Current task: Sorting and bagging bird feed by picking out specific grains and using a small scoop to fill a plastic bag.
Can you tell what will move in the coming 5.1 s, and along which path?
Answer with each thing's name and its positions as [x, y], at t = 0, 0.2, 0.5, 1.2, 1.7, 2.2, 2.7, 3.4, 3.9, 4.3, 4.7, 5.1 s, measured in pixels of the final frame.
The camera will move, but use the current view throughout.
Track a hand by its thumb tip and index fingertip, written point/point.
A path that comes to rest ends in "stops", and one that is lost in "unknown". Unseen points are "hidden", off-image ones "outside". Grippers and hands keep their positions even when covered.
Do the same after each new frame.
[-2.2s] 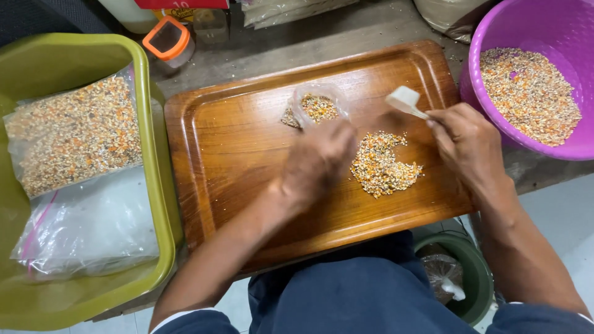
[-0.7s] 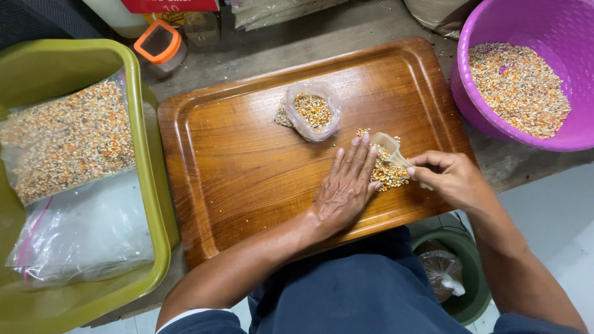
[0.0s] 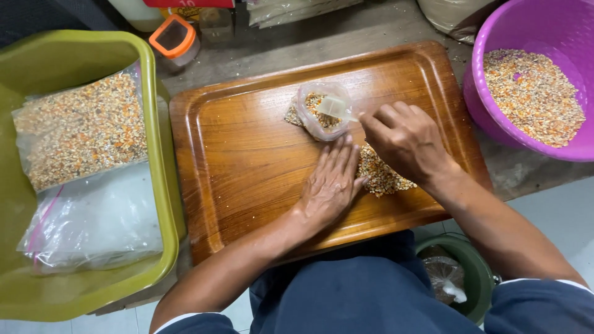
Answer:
small translucent plastic scoop: [337, 109] [368, 100] [380, 117] [450, 156] [411, 167] [403, 167] [413, 164] [415, 159] [426, 146] [392, 109] [348, 99] [343, 99]
small pile of loose mixed grain: [381, 173] [381, 173] [396, 169] [398, 167] [392, 168] [389, 169] [381, 172] [388, 170] [402, 165] [375, 156] [367, 154] [361, 153]
left hand: [369, 180]/[357, 147] [373, 178]/[362, 147] [385, 187]/[381, 154] [381, 197]/[382, 165] [388, 203]/[386, 169] [387, 212]/[390, 174] [272, 206]/[243, 176] [384, 195]/[365, 149] [416, 191]/[400, 131] [439, 198]/[440, 168] [430, 172]/[419, 159] [427, 167]/[417, 135]
right hand: [371, 125]/[366, 121] [397, 123]/[390, 116] [411, 136]/[406, 129] [456, 184]/[462, 183] [411, 198]/[416, 195] [418, 196]/[413, 191] [429, 191]/[426, 191] [432, 187]/[429, 188] [443, 176]/[440, 175] [412, 135]/[410, 138] [371, 121]/[368, 120] [372, 124]/[373, 121]

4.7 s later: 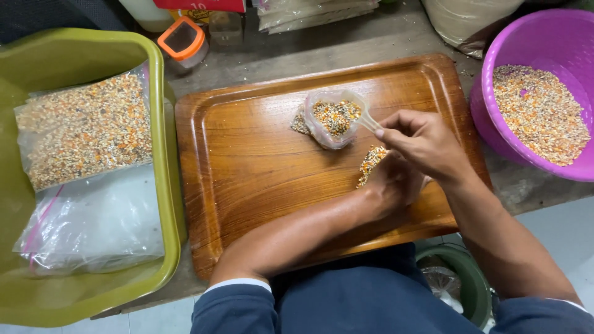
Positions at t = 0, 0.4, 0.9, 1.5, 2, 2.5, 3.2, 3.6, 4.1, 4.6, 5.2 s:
small translucent plastic scoop: [356, 109] [351, 109] [443, 142] [419, 160] [415, 162] [435, 158] [374, 113] [382, 104] [429, 140] [403, 161] [387, 114]
small pile of loose mixed grain: [371, 163] [366, 162] [396, 166] [404, 166] [391, 170] [404, 170] [392, 174] [389, 171] [398, 168] [398, 175] [390, 174]
left hand: [434, 184]/[423, 170] [432, 179]/[422, 146] [390, 183]/[380, 141] [402, 183]/[401, 142] [400, 205]/[384, 145] [421, 185]/[406, 127] [384, 195]/[386, 160] [380, 193]/[376, 156] [388, 200]/[385, 161] [395, 201]/[393, 163] [383, 198]/[377, 160]
right hand: [378, 132]/[376, 130] [380, 135]/[381, 132] [450, 169]/[455, 169] [421, 190]/[424, 189] [427, 190]/[424, 187] [448, 189]/[446, 190] [388, 141]/[389, 139] [398, 137]/[401, 135] [437, 170]/[442, 166] [414, 185]/[411, 180] [400, 146]/[399, 141]

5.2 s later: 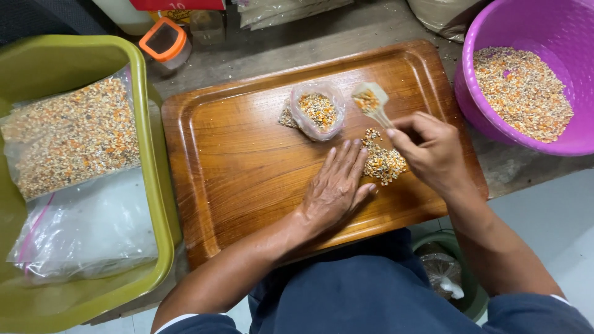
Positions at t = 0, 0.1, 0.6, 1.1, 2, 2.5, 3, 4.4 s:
small translucent plastic scoop: [373, 102] [353, 98] [398, 88] [417, 101] [411, 120] [411, 131] [395, 154] [411, 98]
small pile of loose mixed grain: [382, 161] [382, 161] [392, 161] [405, 161] [395, 159] [390, 160] [393, 167] [393, 165]
left hand: [375, 186]/[367, 150] [375, 188]/[365, 150] [398, 176]/[377, 130] [412, 173]/[409, 136] [385, 160]/[378, 127] [376, 180]/[375, 154] [386, 167]/[382, 164] [400, 192]/[381, 138]
right hand: [387, 134]/[387, 129] [372, 126]/[372, 122] [410, 119]/[412, 114] [429, 130]/[430, 125] [434, 143]/[434, 135] [430, 158]/[430, 149] [410, 176]/[404, 170] [427, 128]/[428, 119]

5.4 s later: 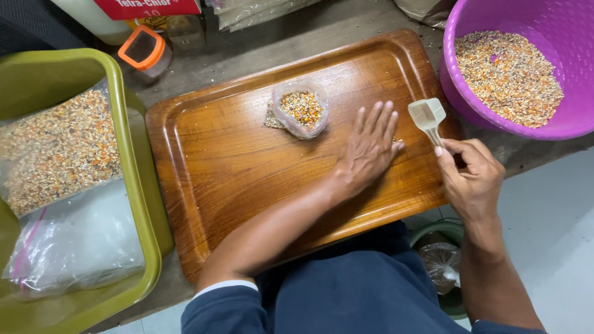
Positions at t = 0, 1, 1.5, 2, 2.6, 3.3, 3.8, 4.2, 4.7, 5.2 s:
small translucent plastic scoop: [428, 118] [421, 134] [398, 140] [379, 143] [343, 98] [325, 73] [311, 74] [316, 75] [384, 93] [365, 127]
small pile of loose mixed grain: [398, 146] [374, 145] [373, 145] [368, 147] [361, 156] stops
left hand: [402, 145]/[396, 112] [372, 168]/[358, 129] [373, 179]/[360, 143] [376, 183]/[372, 147] [355, 173]/[350, 143] [300, 121]/[290, 118] [309, 128]/[286, 102] [308, 126]/[287, 102] [333, 146]/[329, 127] [356, 174]/[343, 133]
right hand: [440, 146]/[441, 142] [431, 161]/[431, 159] [404, 168]/[404, 164] [390, 171]/[387, 166] [361, 129]/[360, 124] [330, 110]/[339, 109] [318, 109]/[324, 113] [333, 108]/[338, 112] [402, 112]/[406, 115] [392, 139]/[387, 128]

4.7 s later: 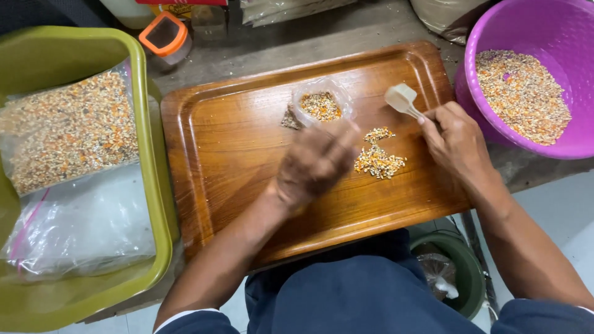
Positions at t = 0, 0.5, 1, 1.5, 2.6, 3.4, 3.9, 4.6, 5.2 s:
small translucent plastic scoop: [404, 100] [382, 133] [401, 128] [432, 152] [396, 146] [390, 103] [392, 144] [409, 130] [381, 153]
small pile of loose mixed grain: [379, 159] [381, 161] [386, 163] [384, 160] [379, 165] [376, 164] [384, 170] [377, 165] [376, 167]
left hand: [357, 147]/[355, 128] [371, 178]/[361, 136] [370, 176]/[375, 141] [369, 174]/[364, 153] [361, 161]/[361, 158] [360, 165]/[360, 151] [375, 177]/[377, 151] [357, 174]/[351, 162] [365, 165]/[360, 167]
right hand: [421, 120]/[424, 123] [408, 146]/[404, 135] [421, 148]/[423, 141] [435, 180]/[438, 172] [410, 173]/[404, 167] [402, 132]/[403, 126] [411, 166]/[410, 159] [425, 157]/[424, 148] [396, 177]/[390, 172]

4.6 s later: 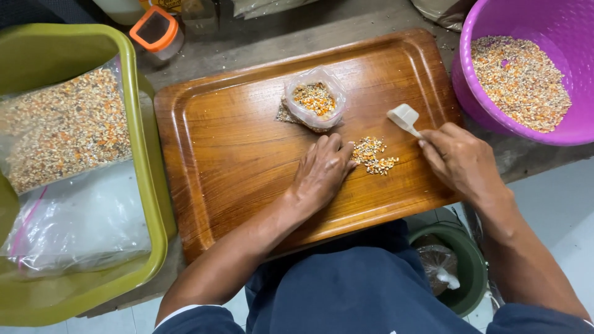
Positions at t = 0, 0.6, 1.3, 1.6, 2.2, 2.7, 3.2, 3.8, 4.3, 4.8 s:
small translucent plastic scoop: [405, 120] [377, 144] [382, 116] [338, 86] [408, 106] [425, 125] [403, 142] [388, 147] [382, 150] [370, 103]
small pile of loose mixed grain: [373, 156] [372, 158] [374, 163] [374, 163] [385, 166] [380, 158] [376, 150] [374, 151] [375, 157] [366, 158]
left hand: [354, 165]/[347, 154] [361, 156]/[356, 159] [350, 149]/[346, 150] [347, 152]/[348, 149] [388, 181]/[382, 142] [407, 153]/[404, 120] [366, 165]/[361, 140] [363, 161]/[360, 157] [370, 160]/[371, 158] [346, 157]/[344, 159]
right hand: [421, 147]/[420, 138] [392, 168]/[387, 163] [398, 142]/[391, 136] [366, 107]/[357, 97] [419, 135]/[419, 125] [434, 152]/[434, 145] [414, 168]/[414, 159] [391, 175]/[392, 167] [390, 176]/[386, 172] [380, 135]/[375, 127]

